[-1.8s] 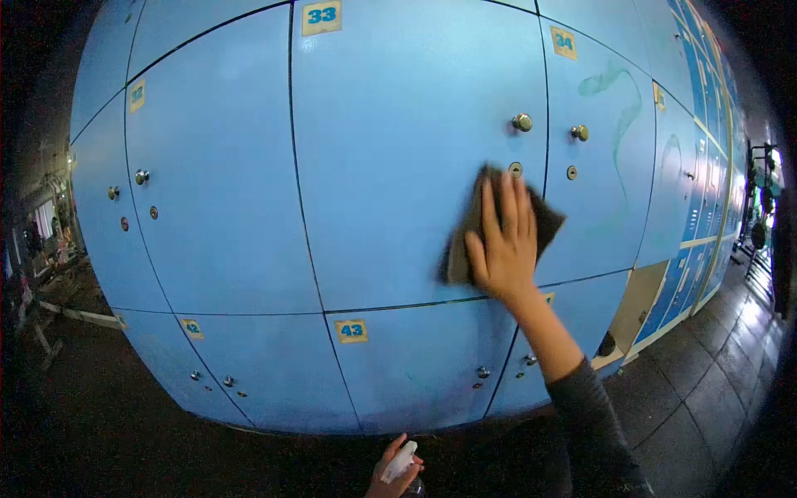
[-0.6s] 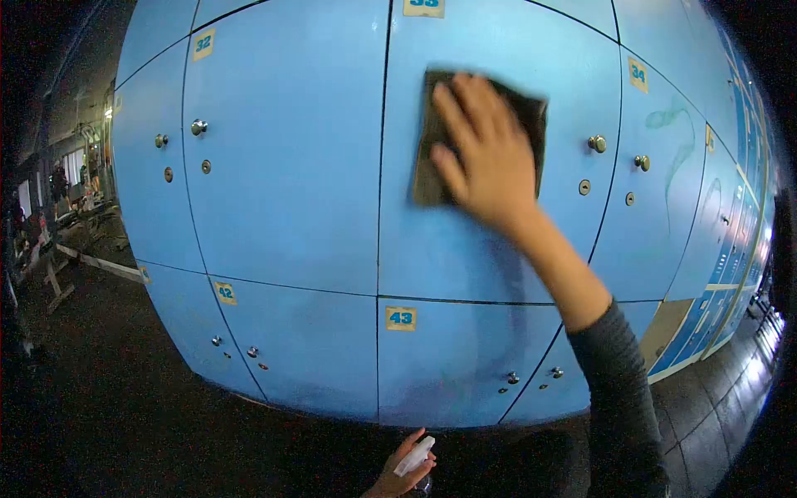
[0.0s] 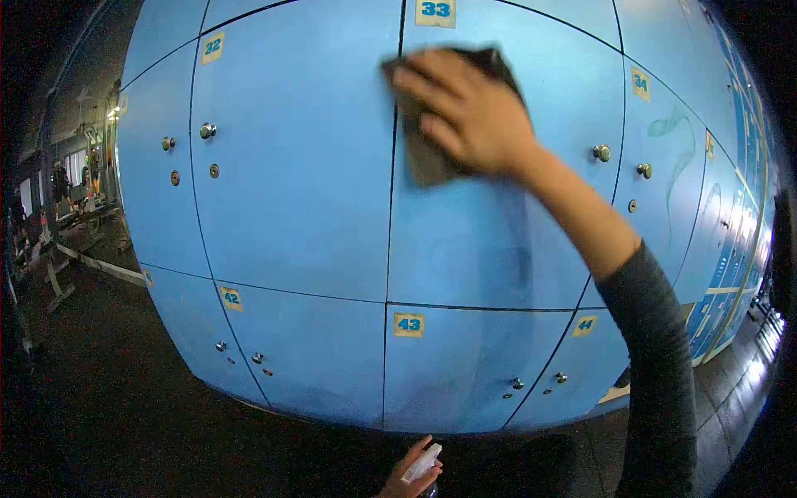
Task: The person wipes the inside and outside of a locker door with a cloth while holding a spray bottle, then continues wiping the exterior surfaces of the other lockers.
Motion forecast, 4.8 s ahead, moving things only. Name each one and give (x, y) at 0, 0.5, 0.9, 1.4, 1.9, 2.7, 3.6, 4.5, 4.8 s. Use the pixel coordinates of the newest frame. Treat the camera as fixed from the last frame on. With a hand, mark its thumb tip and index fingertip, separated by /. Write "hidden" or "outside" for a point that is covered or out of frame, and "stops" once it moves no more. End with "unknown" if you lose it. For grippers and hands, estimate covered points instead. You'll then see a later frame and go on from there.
dark green cleaning cloth: (456, 113) (460, 236) (508, 188) (529, 152) (593, 230) (507, 256) (460, 296) (405, 307) (508, 54)
right hand: (426, 121)/(405, 76) (436, 260)/(410, 211) (497, 200)/(472, 156) (504, 156)/(506, 106) (579, 232)/(594, 192) (498, 277)/(467, 242) (456, 320)/(413, 305) (405, 338)/(362, 319) (486, 49)/(477, 6)

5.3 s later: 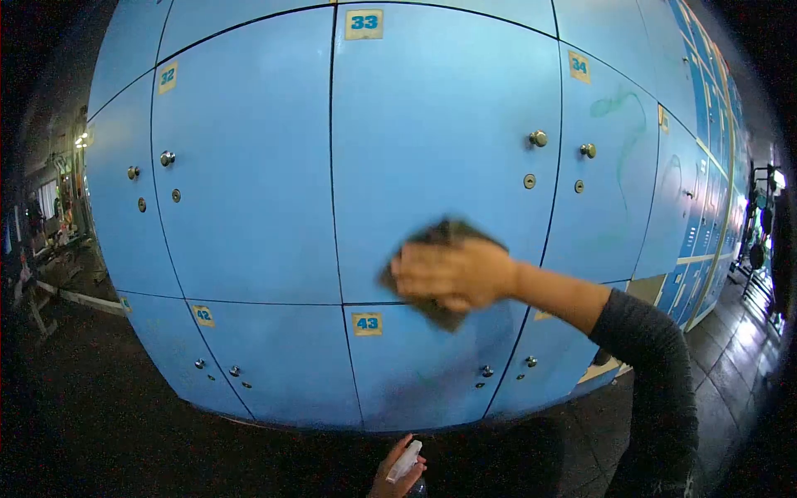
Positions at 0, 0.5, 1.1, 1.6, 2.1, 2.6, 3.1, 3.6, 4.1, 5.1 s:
dark green cleaning cloth: (445, 271) (511, 57) (547, 232) (470, 207) (447, 319) (522, 419) (496, 439) (488, 419) (506, 423) (524, 423)
spray bottle with white nozzle: (408, 469) (405, 464) (409, 470) (411, 471) (409, 475) (418, 468) (437, 455) (423, 470) (418, 490) (442, 478)
left hand: (421, 465)/(410, 438) (420, 457)/(406, 433) (421, 455)/(408, 435) (424, 460)/(410, 434) (423, 470)/(410, 438) (431, 462)/(420, 435) (447, 453)/(438, 428) (433, 472)/(428, 442) (427, 490)/(427, 460) (453, 477)/(446, 436)
right hand: (445, 303)/(405, 284) (495, 43)/(492, 10) (546, 238)/(545, 195) (450, 216)/(444, 169) (443, 335)/(431, 307) (533, 401)/(518, 397) (495, 422)/(481, 428) (503, 399)/(488, 396) (524, 405)/(508, 401) (521, 415)/(511, 408)

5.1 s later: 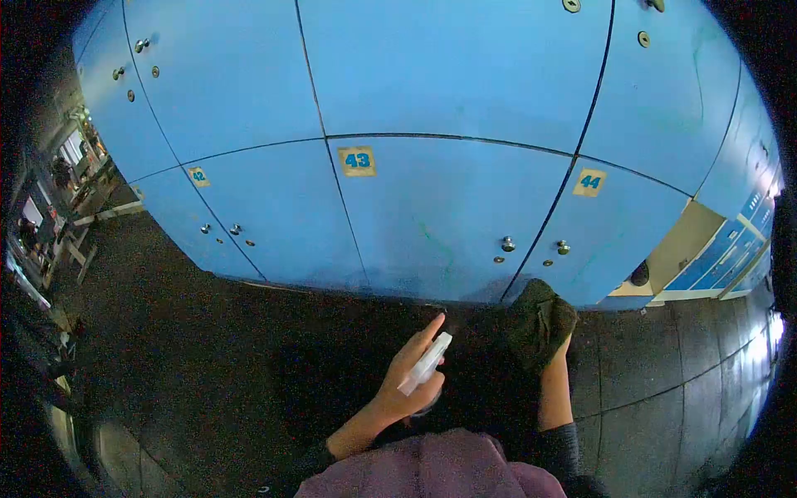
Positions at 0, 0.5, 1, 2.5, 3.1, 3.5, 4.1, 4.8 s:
dark green cleaning cloth: (540, 324) (626, 241) (395, 202) (440, 257) (465, 252) (495, 283) (485, 291) (499, 155)
spray bottle with white nozzle: (422, 371) (394, 372) (397, 368) (384, 375) (390, 371) (386, 375) stops
left hand: (436, 373)/(438, 318) (403, 368)/(390, 325) (409, 368)/(393, 325) (394, 371)/(383, 336) (402, 369)/(392, 333) (395, 372)/(385, 336) stops
right hand: (539, 313)/(532, 300) (619, 243)/(628, 207) (372, 221)/(347, 191) (416, 269)/(414, 242) (447, 257)/(463, 233) (481, 279)/(509, 267) (471, 291)/(498, 279) (474, 138)/(490, 92)

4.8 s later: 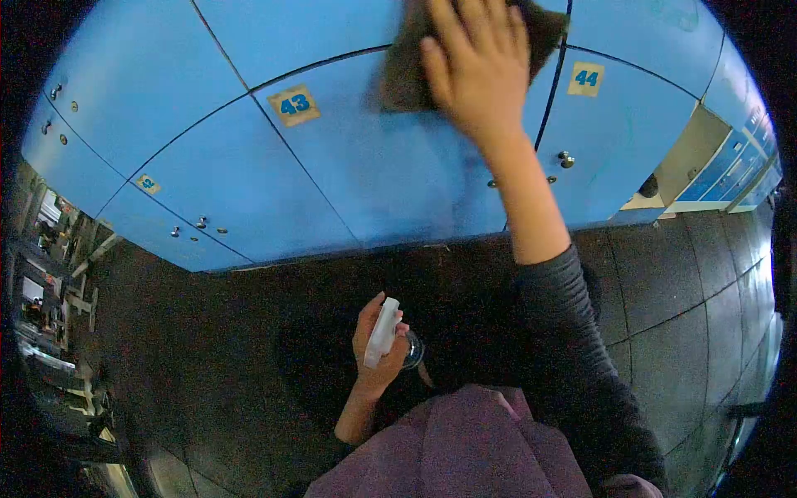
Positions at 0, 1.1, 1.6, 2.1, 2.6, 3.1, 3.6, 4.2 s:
dark green cleaning cloth: (466, 52) (441, 134) (450, 168) (431, 183) (428, 137) (431, 197) (395, 96) (423, 209)
spray bottle with white nozzle: (390, 339) (393, 339) (400, 329) (393, 337) (402, 326) (394, 338) (398, 329) (396, 335)
left hand: (401, 330)/(379, 295) (402, 331)/(383, 296) (410, 323)/(392, 287) (402, 328)/(381, 293) (413, 322)/(396, 287) (405, 331)/(386, 296) (411, 323)/(392, 289) (404, 324)/(386, 295)
right hand: (428, 38)/outside (407, 154)/(410, 103) (418, 184)/(410, 150) (412, 205)/(394, 176) (391, 166)/(377, 125) (424, 222)/(391, 201) (358, 130)/(342, 75) (414, 225)/(390, 202)

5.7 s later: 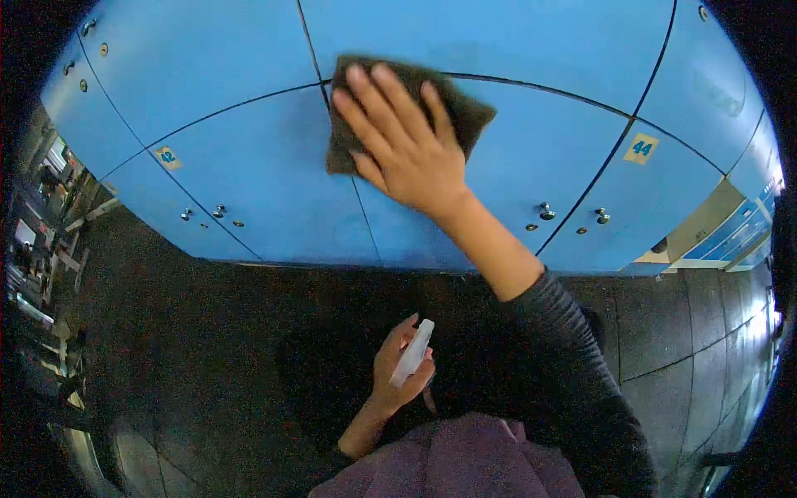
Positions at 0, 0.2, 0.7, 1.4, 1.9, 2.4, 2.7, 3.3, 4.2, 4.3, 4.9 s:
dark green cleaning cloth: (403, 116) (400, 211) (418, 220) (404, 252) (449, 115) (478, 207) (481, 263) (538, 69) (503, 128) (535, 55) (467, 263)
right hand: (356, 151)/(339, 99) (384, 229)/(354, 204) (393, 241)/(372, 211) (401, 259)/(366, 254) (390, 148)/(383, 81) (441, 223)/(439, 191) (452, 274)/(449, 253) (470, 75)/(511, 7) (448, 146)/(474, 77) (464, 60)/outside (452, 278)/(435, 261)

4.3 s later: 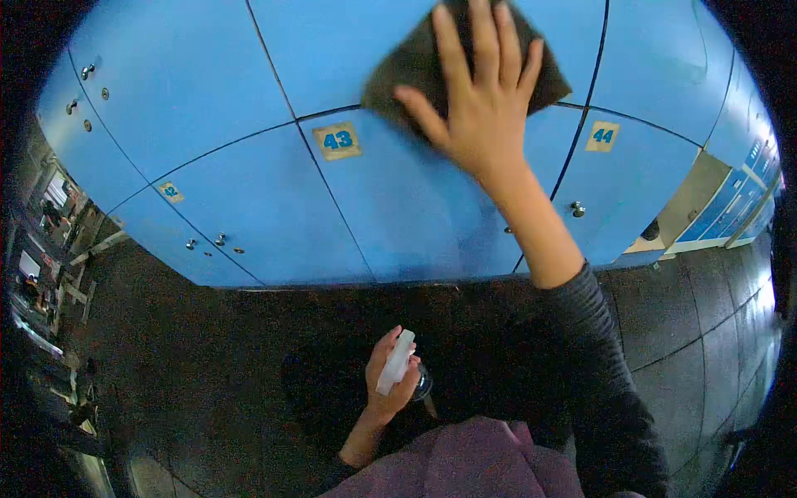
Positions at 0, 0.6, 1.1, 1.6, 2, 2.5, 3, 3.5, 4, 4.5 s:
dark green cleaning cloth: (466, 70) (456, 271) (411, 85) (416, 259) (401, 225) (367, 184) (404, 267) (376, 105) (426, 279) (419, 111)
right hand: (405, 87)/(439, 12) (444, 288)/(425, 273) (364, 99)/(385, 28) (406, 269)/(384, 251) (384, 240)/(366, 210) (339, 203)/(325, 167) (401, 280)/(377, 265) (342, 110)/(345, 49) (415, 296)/(399, 278) (370, 79)/(403, 20)

